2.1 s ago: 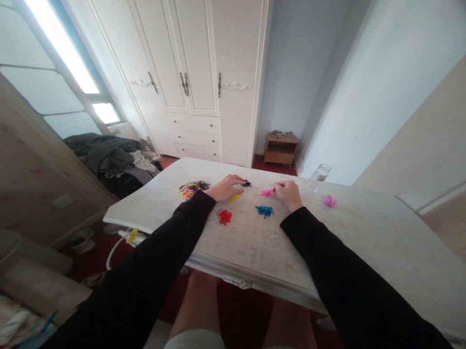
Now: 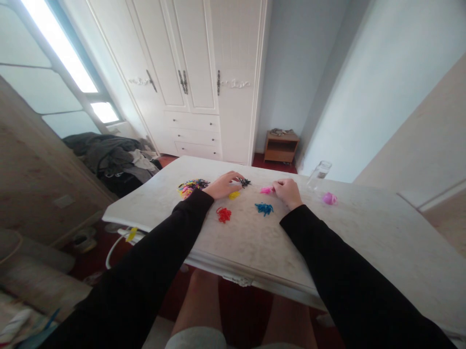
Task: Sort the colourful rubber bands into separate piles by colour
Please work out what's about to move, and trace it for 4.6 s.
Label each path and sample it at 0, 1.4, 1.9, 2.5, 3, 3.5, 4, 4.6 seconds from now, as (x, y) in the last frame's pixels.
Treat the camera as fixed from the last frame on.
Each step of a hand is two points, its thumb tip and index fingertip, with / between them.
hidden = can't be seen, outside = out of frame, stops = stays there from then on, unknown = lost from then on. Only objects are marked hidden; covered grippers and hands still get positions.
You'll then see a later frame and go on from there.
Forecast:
left hand: (241, 187)/(244, 181) (239, 178)/(240, 181) (232, 171)/(233, 175) (210, 179)/(215, 175) (202, 179)/(208, 174) (210, 178)/(213, 176) (215, 182)/(217, 179) (206, 181)/(209, 178)

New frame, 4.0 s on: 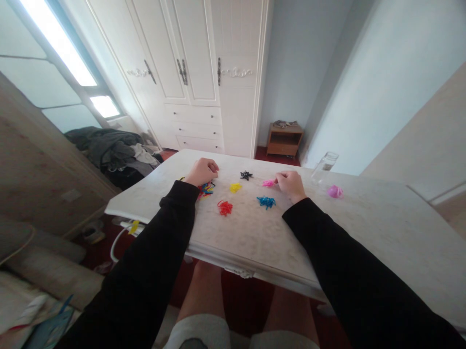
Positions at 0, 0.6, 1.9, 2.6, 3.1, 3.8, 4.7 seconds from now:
black rubber band: hidden hidden hidden hidden (212, 183) (210, 176) (257, 173)
left hand: (216, 175)/(218, 173) (207, 174)/(210, 171) (209, 179)/(212, 175) (208, 179)/(212, 176) (209, 180)/(212, 178) (208, 174)/(211, 171) (260, 175)/(257, 167)
right hand: (278, 176)/(275, 184) (278, 176)/(275, 184) (277, 176)/(275, 184) (277, 177)/(275, 184) (277, 177)/(275, 184) (277, 177)/(274, 184) (269, 172)/(267, 174)

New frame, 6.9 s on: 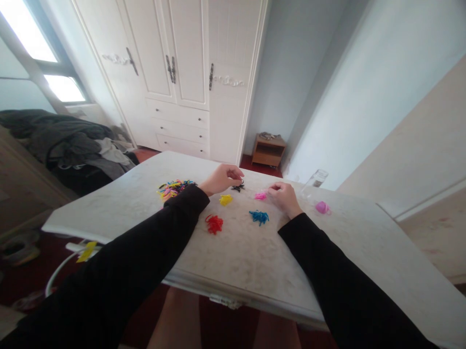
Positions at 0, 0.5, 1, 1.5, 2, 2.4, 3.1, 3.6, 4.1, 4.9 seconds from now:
left hand: (242, 184)/(242, 179) (242, 184)/(242, 179) (238, 181)/(238, 179) (238, 183)/(236, 179) (239, 178)/(239, 175) (227, 179)/(232, 175) (228, 182)/(232, 174) (228, 182)/(233, 174) (245, 187)/(246, 175) (250, 193)/(249, 180)
right hand: (269, 190)/(268, 194) (270, 190)/(265, 192) (269, 192)/(264, 193) (269, 192)/(264, 194) (268, 192)/(264, 194) (268, 192)/(264, 194) (268, 192)/(263, 194) (268, 192)/(263, 194) (261, 186)/(260, 187) (256, 188)/(254, 190)

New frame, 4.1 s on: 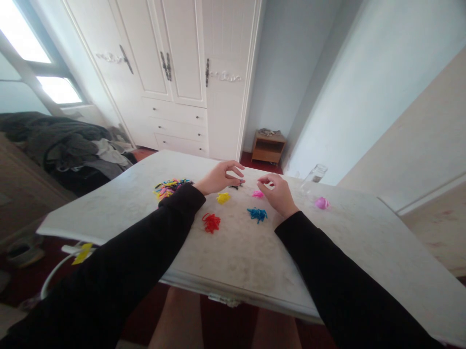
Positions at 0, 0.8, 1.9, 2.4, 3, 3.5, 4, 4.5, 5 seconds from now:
blue rubber band: (243, 181) (249, 185) (262, 208) hidden hidden hidden hidden hidden hidden
left hand: (243, 184)/(243, 172) (248, 190)/(246, 177) (242, 184)/(243, 175) (240, 186)/(242, 179) (230, 169)/(230, 164) (166, 192)/(162, 193) (161, 194)/(159, 196) (164, 192)/(158, 193) (165, 193)/(161, 194)
right hand: (259, 183)/(258, 184) (253, 184)/(252, 187) (265, 208)/(262, 210) (264, 198)/(260, 200) (263, 195)/(260, 198) (264, 193)/(260, 196) (264, 195)/(260, 196) stops

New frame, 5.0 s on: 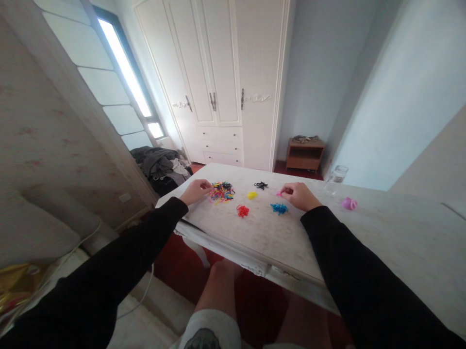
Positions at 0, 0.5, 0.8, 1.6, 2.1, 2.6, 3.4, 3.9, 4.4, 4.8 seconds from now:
blue rubber band: hidden hidden hidden hidden (255, 179) (259, 184) (275, 192) (275, 200) hidden hidden
left hand: (213, 189)/(211, 191) (219, 191)/(216, 190) (223, 196)/(226, 198) (222, 186)/(223, 189) (255, 178)/(256, 182) (254, 184)/(257, 188) (255, 184)/(254, 184) (255, 185)/(253, 186) (256, 187)/(253, 187) (258, 191)/(254, 189)
right hand: (283, 195)/(280, 196) (284, 195)/(280, 196) (284, 195)/(279, 196) (283, 195)/(279, 196) (277, 194)/(276, 195) (265, 201)/(260, 194) (276, 192)/(275, 191) (277, 198)/(278, 198) (279, 197)/(279, 199) (267, 200)/(261, 195)

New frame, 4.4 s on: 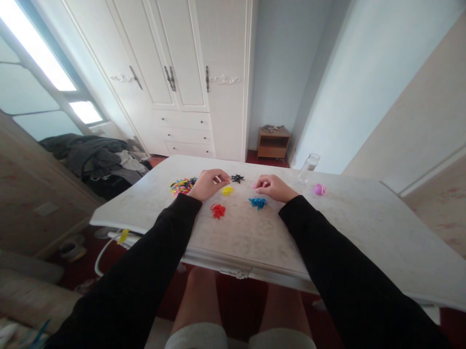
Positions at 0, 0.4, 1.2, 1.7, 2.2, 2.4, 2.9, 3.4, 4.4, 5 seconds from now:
pink rubber band: (228, 181) (231, 184) (232, 184) (232, 186) (233, 184) (232, 182) (250, 175) (264, 177) hidden hidden
left hand: (232, 182)/(228, 182) (235, 186)/(230, 184) (236, 187)/(230, 185) (236, 188)/(230, 184) (235, 187)/(230, 183) (234, 186)/(229, 183) (228, 186)/(228, 182) (227, 185)/(227, 184) (210, 173)/(213, 169) (201, 184)/(203, 180)
right hand: (256, 190)/(257, 192) (244, 196)/(238, 191) (243, 200)/(229, 190) (242, 199)/(231, 192) (241, 196)/(231, 188) (240, 194)/(229, 186) (250, 184)/(245, 178) (267, 177)/(262, 181) (267, 182)/(267, 184) (268, 180)/(266, 182)

